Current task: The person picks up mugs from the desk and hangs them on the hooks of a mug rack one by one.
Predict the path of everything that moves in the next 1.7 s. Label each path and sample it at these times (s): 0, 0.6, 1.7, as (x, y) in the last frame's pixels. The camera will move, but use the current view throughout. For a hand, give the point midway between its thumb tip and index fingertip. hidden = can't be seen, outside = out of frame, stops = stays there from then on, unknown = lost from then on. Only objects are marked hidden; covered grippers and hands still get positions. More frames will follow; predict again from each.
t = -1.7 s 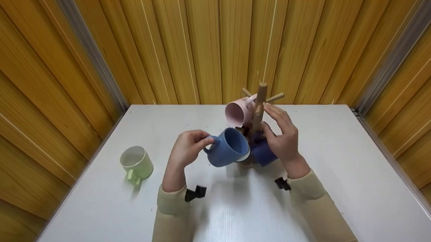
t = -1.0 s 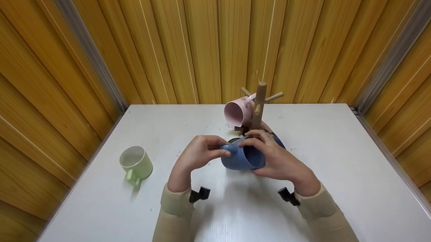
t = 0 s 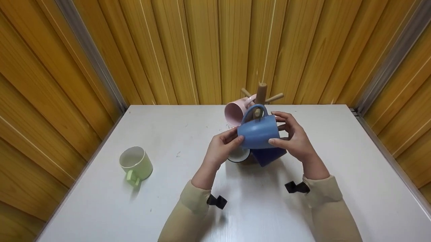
left hand: (245, 134) (244, 133) (266, 116)
right hand: (275, 129) (273, 127) (280, 99)

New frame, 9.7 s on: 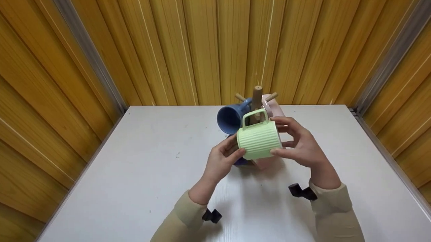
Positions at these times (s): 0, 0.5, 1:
right hand: (275, 138) (271, 131) (270, 130)

